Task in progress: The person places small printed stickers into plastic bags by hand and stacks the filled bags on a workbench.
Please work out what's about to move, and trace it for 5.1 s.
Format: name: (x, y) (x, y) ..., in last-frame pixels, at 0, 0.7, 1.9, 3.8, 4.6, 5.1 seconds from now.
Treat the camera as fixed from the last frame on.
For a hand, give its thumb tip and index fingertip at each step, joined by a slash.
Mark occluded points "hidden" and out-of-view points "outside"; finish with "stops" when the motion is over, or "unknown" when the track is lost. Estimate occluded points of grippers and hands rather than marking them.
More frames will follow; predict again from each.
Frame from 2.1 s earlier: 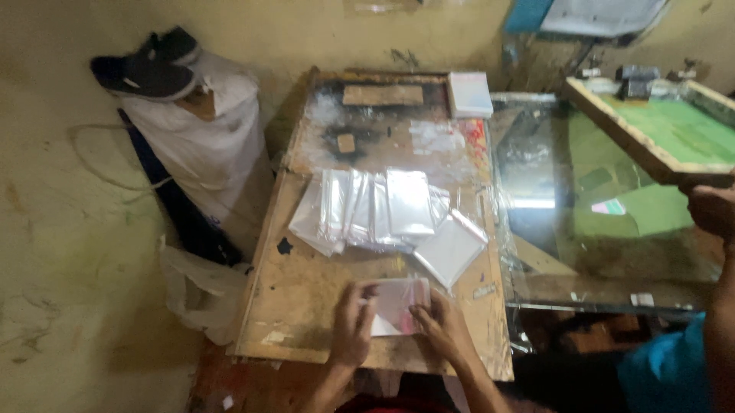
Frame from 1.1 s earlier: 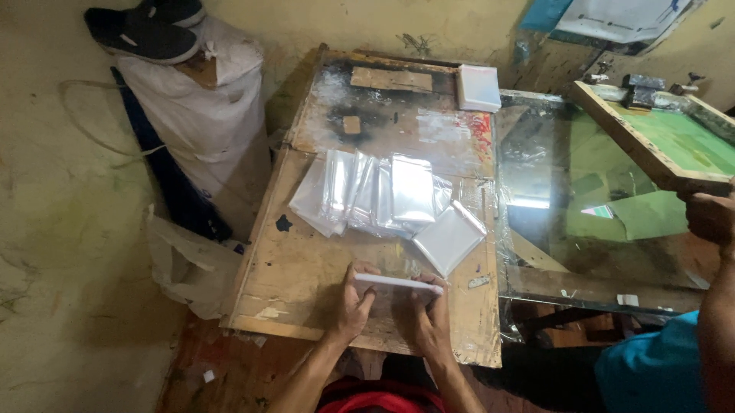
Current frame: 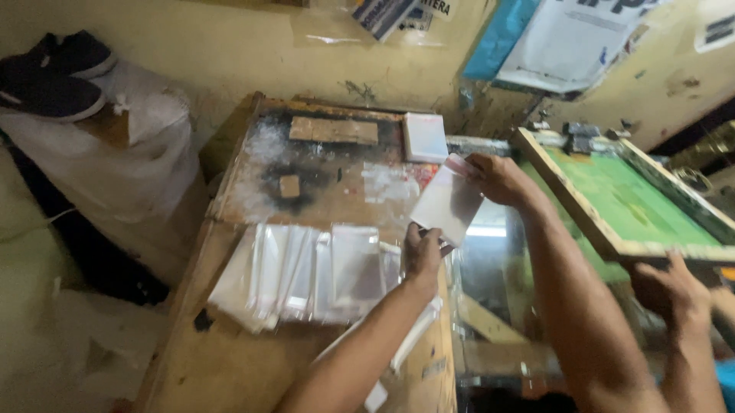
bundle of clear plastic bags: (448, 202) (426, 135) (419, 143) stops
bundle of clear plastic bags: (418, 330) (418, 330) (418, 330) hidden (355, 376) (357, 371)
left hand: (440, 229)/(433, 223) (441, 169)/(430, 164) (423, 177)/(429, 156) unknown
right hand: (469, 179)/(466, 171) (429, 110)/(422, 107) (480, 190)/(489, 178) outside outside outside

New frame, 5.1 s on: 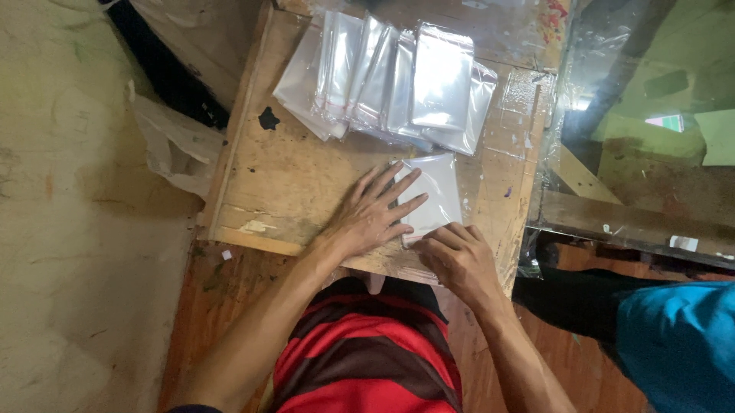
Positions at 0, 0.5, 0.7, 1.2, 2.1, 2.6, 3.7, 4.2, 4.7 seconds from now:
bundle of clear plastic bags: (428, 200) (431, 201) (431, 202) (420, 190) (416, 219) (420, 204) (422, 211) (427, 222) (428, 210)
clear plastic wrapper: hidden hidden hidden hidden (439, 235) (438, 223) (433, 227) (440, 251) hidden
left hand: (414, 228)/(427, 199) (412, 230)/(427, 199) (412, 229)/(427, 201) (436, 235)/(431, 234) (441, 246)/(431, 232) (436, 254)/(436, 230) (418, 232)/(424, 221) (433, 272)/(445, 245) (314, 219)/(322, 206)
right hand: (420, 251)/(418, 249) (475, 238)/(471, 246) (522, 230)/(513, 234) (508, 221)/(510, 220) (459, 245)/(450, 246) (452, 243)/(444, 244) (456, 254)/(445, 247) (455, 247)/(455, 239) (472, 222)/(467, 215)

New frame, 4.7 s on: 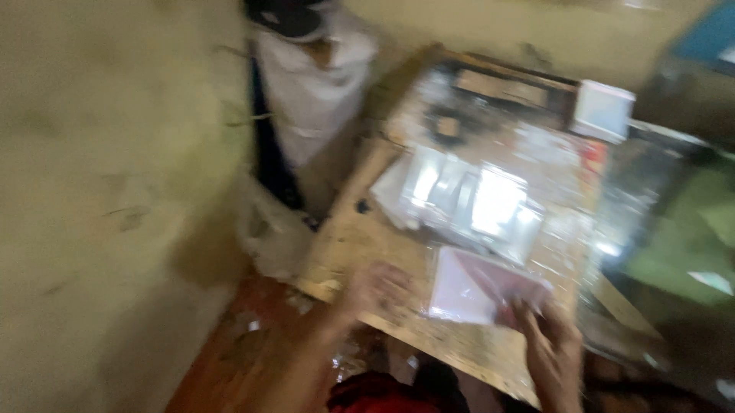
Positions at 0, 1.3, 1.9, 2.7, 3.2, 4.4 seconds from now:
bundle of clear plastic bags: (482, 289) (466, 306) (467, 308) stops
left hand: (391, 277)/(397, 270) (480, 324)/(476, 309) (467, 311)/(470, 289) (459, 303)/(456, 287) (459, 307)/(457, 275) (482, 313)/(463, 302)
right hand: (520, 304)/(515, 300) (486, 321)/(482, 314) (492, 320)/(486, 308) stops

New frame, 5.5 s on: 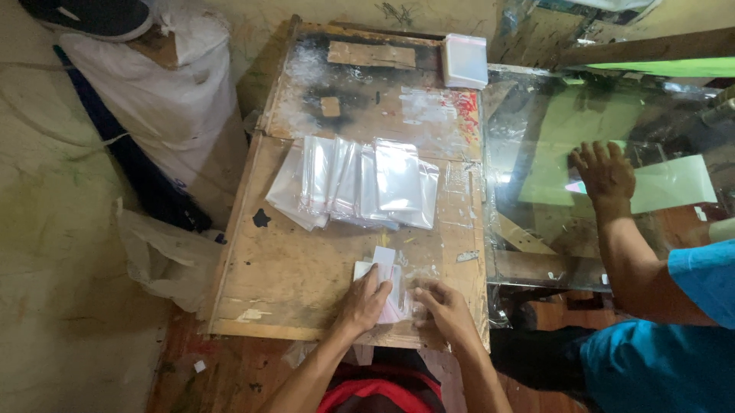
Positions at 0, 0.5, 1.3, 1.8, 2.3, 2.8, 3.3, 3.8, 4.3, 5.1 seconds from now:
bundle of clear plastic bags: (382, 291) (382, 292) (393, 289) (382, 322) (411, 269) (405, 290) (413, 268) (487, 119) (477, 53) (466, 57)
left hand: (386, 283)/(383, 287) (386, 282)/(382, 286) (413, 331)/(403, 285) (399, 311)/(398, 260) (380, 277)/(380, 260) (375, 294)/(381, 275) (384, 266)/(381, 262) (477, 132)/(469, 133) (491, 79)/(475, 74) (460, 91)/(443, 53)
right hand: (414, 292)/(412, 284) (404, 297)/(410, 287) (410, 289)/(410, 282) (408, 320)/(399, 278) (420, 288)/(427, 274) (426, 290)/(428, 274) (447, 266)/(438, 265) (514, 94)/(508, 87) (483, 30)/(476, 25) (479, 64)/(488, 53)

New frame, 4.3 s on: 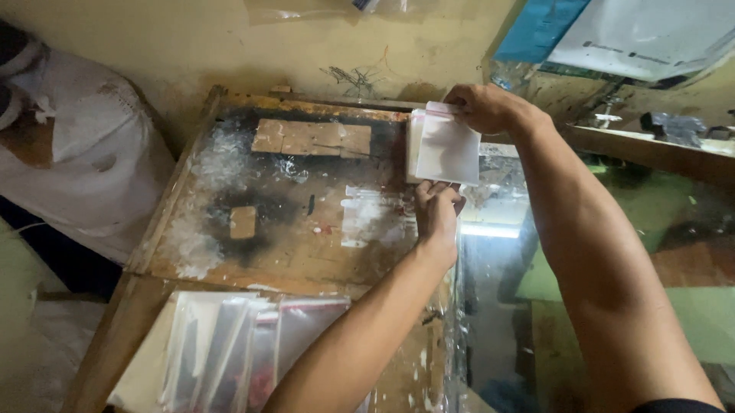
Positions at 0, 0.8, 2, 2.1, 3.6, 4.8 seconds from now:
bundle of clear plastic bags: (448, 146) (436, 143) (423, 171) (423, 171) (423, 171) hidden
bundle of clear plastic bags: (308, 333) (308, 333) (338, 372) outside outside outside
left hand: (457, 202)/(440, 184) (427, 189)/(407, 136) outside outside outside outside
right hand: (455, 114)/(448, 105) (445, 169)/(464, 144) outside/(346, 399) outside outside outside

